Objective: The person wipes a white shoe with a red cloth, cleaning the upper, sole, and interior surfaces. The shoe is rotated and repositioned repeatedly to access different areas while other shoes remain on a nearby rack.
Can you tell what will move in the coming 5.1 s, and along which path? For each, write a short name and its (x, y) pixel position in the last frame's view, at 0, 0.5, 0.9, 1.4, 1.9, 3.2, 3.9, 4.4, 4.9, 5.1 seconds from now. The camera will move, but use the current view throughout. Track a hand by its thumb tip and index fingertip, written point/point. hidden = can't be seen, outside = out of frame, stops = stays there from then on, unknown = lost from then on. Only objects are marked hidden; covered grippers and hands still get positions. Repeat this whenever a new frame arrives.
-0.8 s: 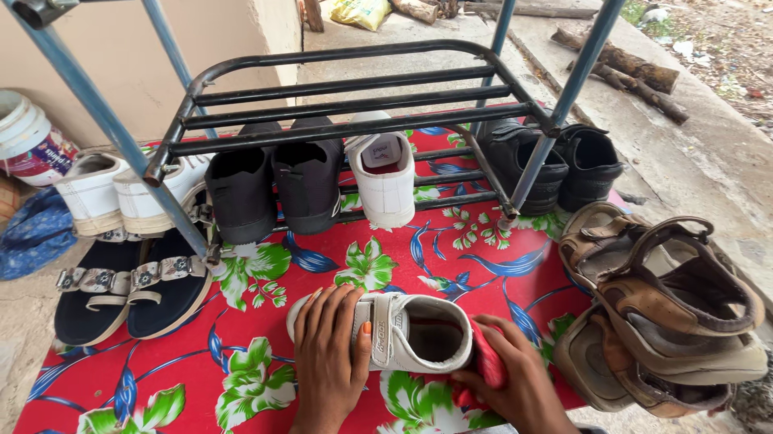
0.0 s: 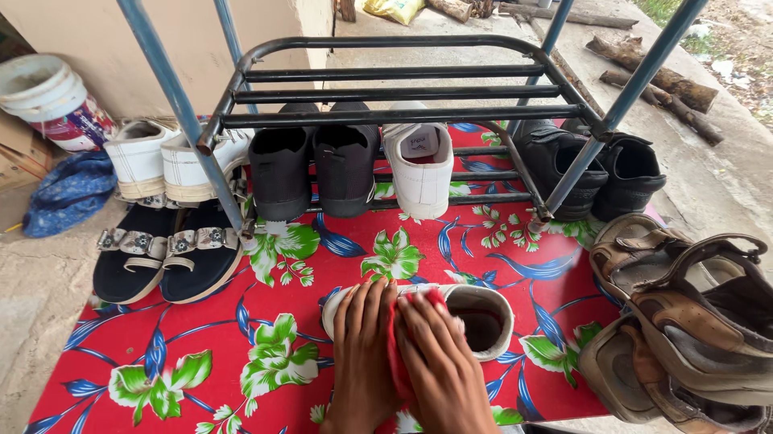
white velcro-strap shoe: (423, 322) (419, 319) (428, 312) (412, 320) (426, 312) (433, 313) (428, 313) (429, 305) (439, 307) (428, 303)
red cloth: (408, 338) (444, 315) (407, 330) (444, 318) (402, 319) (357, 336) (354, 339) (342, 333) (335, 306) (338, 325)
left hand: (416, 342)/(390, 282) (458, 339)/(391, 286) (421, 329)/(393, 285) (401, 356)/(364, 281) (387, 363)/(351, 288) (362, 341)/(329, 287) (377, 357)/(327, 287) (371, 353)/(321, 283) (376, 341)/(357, 306) (369, 334)/(331, 290)
right hand: (410, 364)/(401, 321) (447, 305)/(446, 273) (393, 363)/(408, 312) (462, 311)/(460, 275) (399, 366)/(381, 330) (359, 336)/(351, 291) (381, 363)/(357, 326) (360, 370)/(346, 332) (351, 323)/(347, 275) (355, 364)/(347, 327)

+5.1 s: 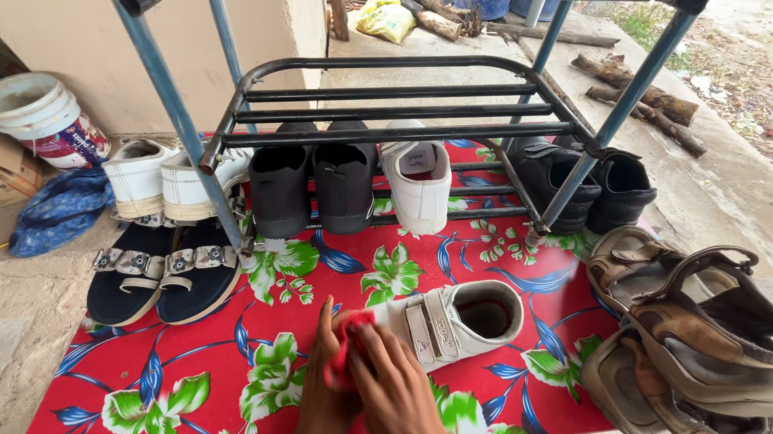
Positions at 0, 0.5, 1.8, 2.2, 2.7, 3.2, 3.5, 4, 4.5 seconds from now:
red cloth: (347, 346) (337, 315) (371, 402) (363, 321) (371, 387) (369, 389) (423, 422) (520, 364) (517, 365)
left hand: (376, 356)/(339, 311) (389, 370)/(343, 306) (368, 356)/(339, 301) (393, 381)/(354, 317) (383, 370)/(355, 312) (382, 376)/(359, 317) (397, 391)/(358, 317) (408, 392)/(359, 317) (372, 355)/(314, 305)
right hand: (363, 386)/(356, 348) (353, 347)/(346, 306) (382, 409)/(371, 389) (380, 352)/(370, 308) (395, 406)/(381, 379) (383, 419)/(372, 380) outside/(424, 406) (537, 384)/(528, 345) (492, 376)/(495, 306)

